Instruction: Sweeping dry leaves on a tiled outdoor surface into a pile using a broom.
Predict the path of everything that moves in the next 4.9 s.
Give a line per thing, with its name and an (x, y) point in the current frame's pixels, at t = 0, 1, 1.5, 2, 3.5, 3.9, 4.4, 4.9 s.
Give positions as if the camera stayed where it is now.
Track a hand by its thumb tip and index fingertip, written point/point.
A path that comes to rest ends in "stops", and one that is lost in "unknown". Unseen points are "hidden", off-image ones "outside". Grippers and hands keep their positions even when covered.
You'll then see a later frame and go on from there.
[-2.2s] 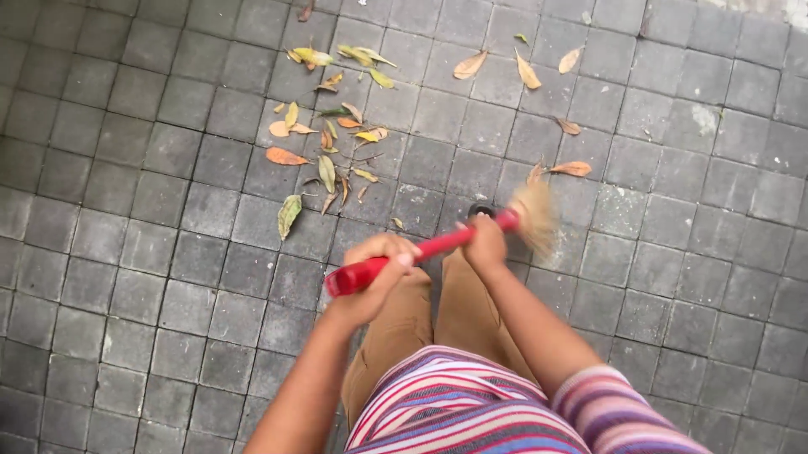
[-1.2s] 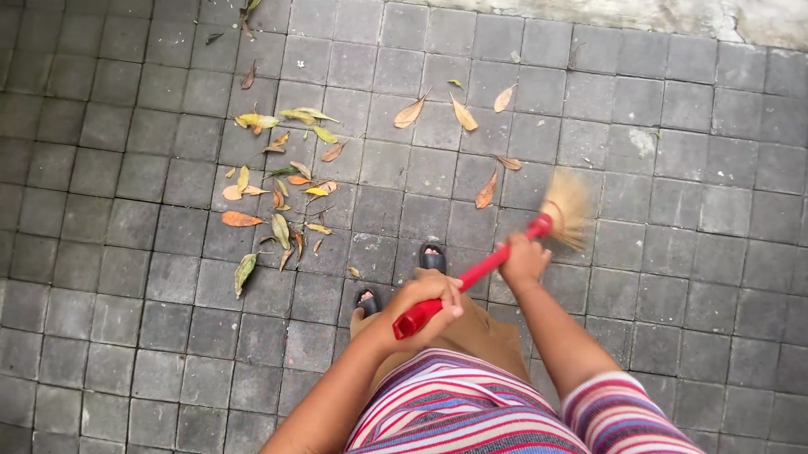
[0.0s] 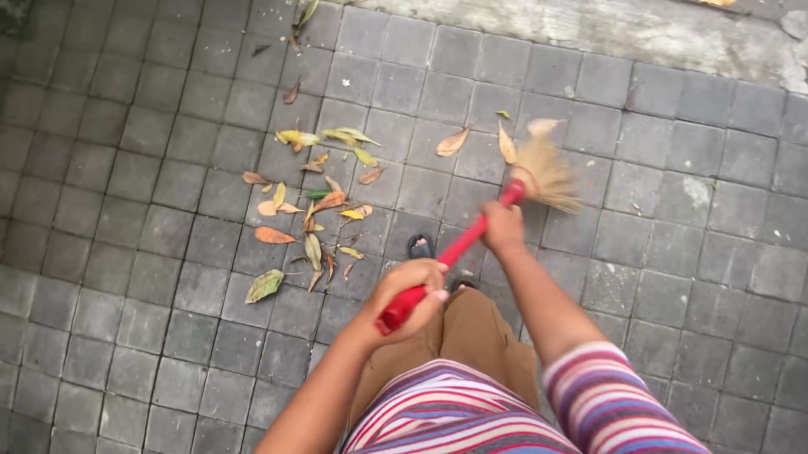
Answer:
straw broom with red handle: (462, 243) (633, 252) (614, 164) (672, 143) (647, 71) (562, 11) (674, 3) outside
left hand: (443, 293)/(431, 302) (644, 268)/(629, 267) (777, 162)/(761, 178) outside/(794, 132) (686, 34)/(680, 38) outside outside outside
right hand: (483, 223)/(482, 216) (635, 243)/(638, 252) (556, 163)/(563, 170) (630, 147)/(634, 149) (626, 101)/(619, 98) (527, 47)/(518, 46) (653, 29)/(644, 34) (471, 1)/(467, 11)

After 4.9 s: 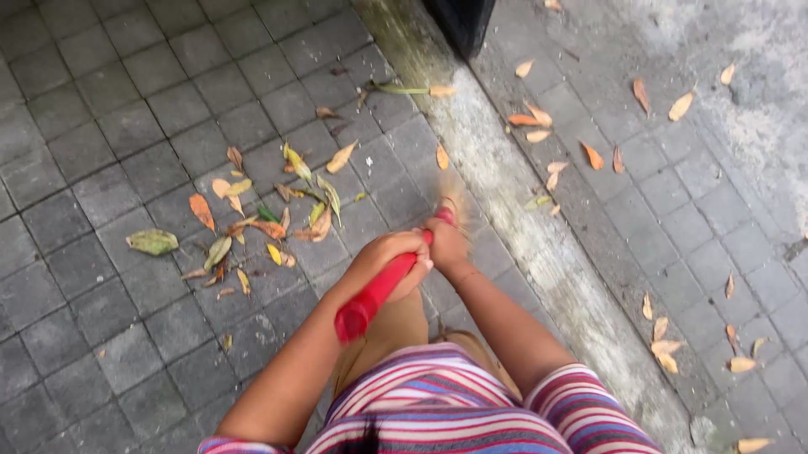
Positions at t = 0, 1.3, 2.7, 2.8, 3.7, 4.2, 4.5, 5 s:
straw broom with red handle: (410, 255) (441, 148) (361, 15) (368, 9) outside (364, 43) outside (368, 34)
left hand: (428, 261)/(420, 269) (448, 124)/(445, 126) outside outside outside outside outside outside
right hand: (420, 233)/(418, 234) (442, 166)/(442, 164) (357, 36)/(364, 46) (370, 38)/(378, 45) (332, 1)/(343, 12) (377, 83)/(378, 83) (348, 17)/(357, 21) (381, 79)/(388, 77)

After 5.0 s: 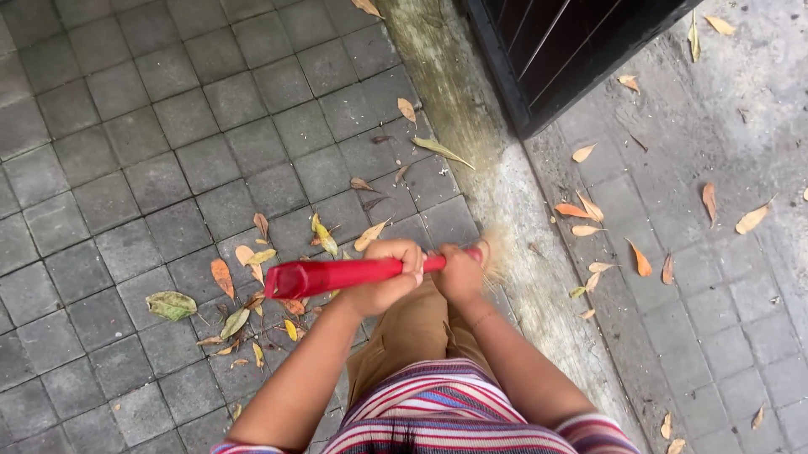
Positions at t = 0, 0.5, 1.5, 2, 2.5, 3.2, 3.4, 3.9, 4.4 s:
straw broom with red handle: (427, 264) (372, 167) (384, 2) (428, 223) (478, 297) (538, 236) (517, 285) (584, 151) (462, 306)
loose pile of dry leaves: (265, 293) (265, 293) (265, 293) (265, 293) (265, 293) (307, 270) (297, 265) stops
left hand: (420, 274)/(400, 280) (364, 194)/(340, 205) (393, 246)/(354, 225) (432, 255)/(411, 250) (467, 302)/(445, 308) (496, 258)/(499, 252) (492, 306)/(487, 295) (543, 157)/(543, 156) (446, 323)/(434, 320)
right hand: (431, 262)/(439, 258) (375, 149)/(387, 155) (348, 49)/(362, 56) (424, 265)/(426, 257) (506, 315)/(509, 306) (602, 224)/(608, 233) (559, 284)/(571, 285) (662, 146)/(668, 160) (496, 299)/(502, 301)

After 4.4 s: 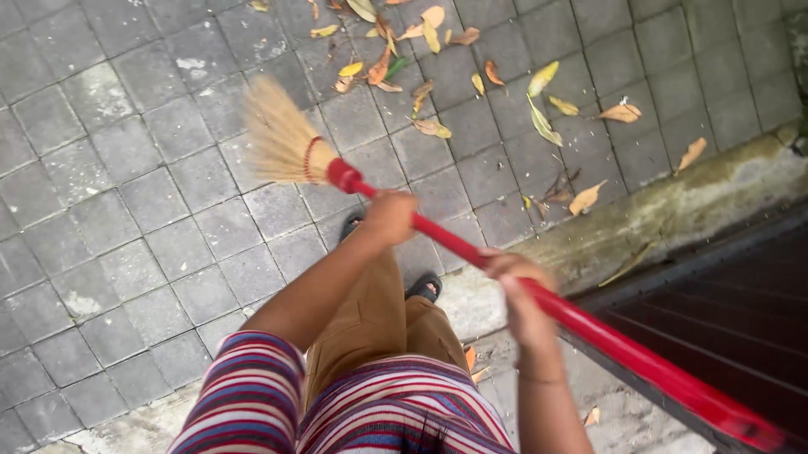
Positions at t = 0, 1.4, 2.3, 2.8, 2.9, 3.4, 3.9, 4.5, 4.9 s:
straw broom with red handle: (452, 242) (303, 81) outside (493, 26) (518, 21) outside outside outside outside
loose pile of dry leaves: (436, 78) (436, 78) (436, 78) (479, 22) (492, 22) (490, 61) stops
left hand: (408, 229)/(410, 216) (302, 102)/(307, 93) (330, 15)/(333, 1) (474, 55)/(482, 58) (500, 51)/(497, 58) (321, 1)/(322, 5) outside/(323, 2) outside outside
right hand: (504, 274)/(496, 281) (274, 62)/(275, 57) outside outside outside outside outside outside outside

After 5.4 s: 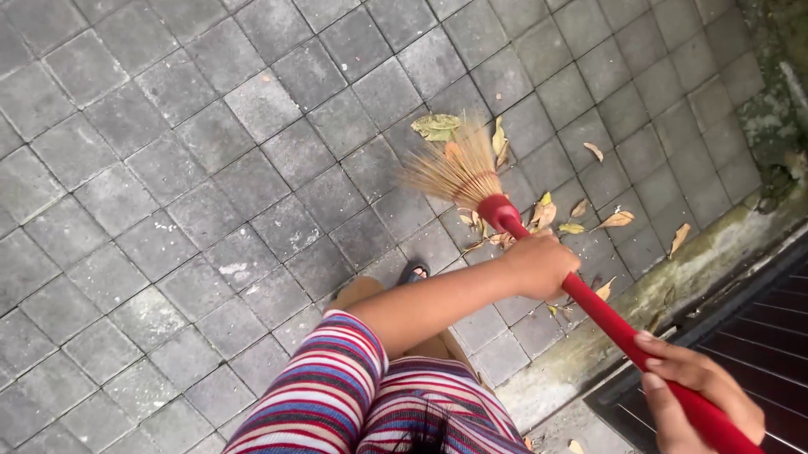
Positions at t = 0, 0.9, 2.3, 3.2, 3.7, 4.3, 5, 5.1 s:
straw broom with red handle: (587, 300) (446, 143) (319, 56) (510, 62) (223, 2) (417, 94) (489, 166) (540, 199)
loose pile of dry leaves: (523, 202) (507, 191) (507, 191) (507, 191) (507, 191) (507, 191) (507, 191) (537, 205)
left hand: (562, 283)/(556, 285) (431, 159)/(439, 151) (323, 80)/(324, 83) (491, 97)/(496, 86) (222, 36)/(224, 30) (416, 125)/(428, 114) (468, 174)/(466, 171) (527, 198)/(513, 195)
right hand: (640, 366)/(641, 372) (447, 139)/(445, 134) (297, 31)/(300, 36) (530, 40)/(527, 32) outside (396, 56)/(393, 51) (525, 162)/(521, 156) (573, 201)/(570, 200)

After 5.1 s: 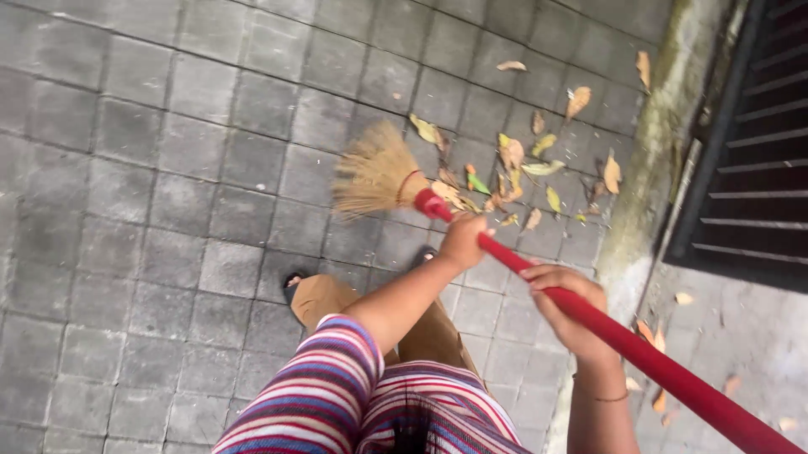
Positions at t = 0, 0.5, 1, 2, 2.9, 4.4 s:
straw broom with red handle: (505, 256) (578, 253) (563, 231) (536, 371) (737, 300) outside
loose pile of dry leaves: (502, 174) (515, 172) (515, 172) (515, 172) (681, 219) (614, 152)
left hand: (493, 230)/(479, 237) (537, 232)/(533, 233) (530, 221)/(530, 215) (512, 329)/(500, 337) (691, 265)/(677, 272) (738, 251)/(717, 259)
right hand: (534, 289)/(531, 292) (646, 301)/(644, 297) (593, 255)/(596, 256) (581, 429)/(582, 436) outside outside

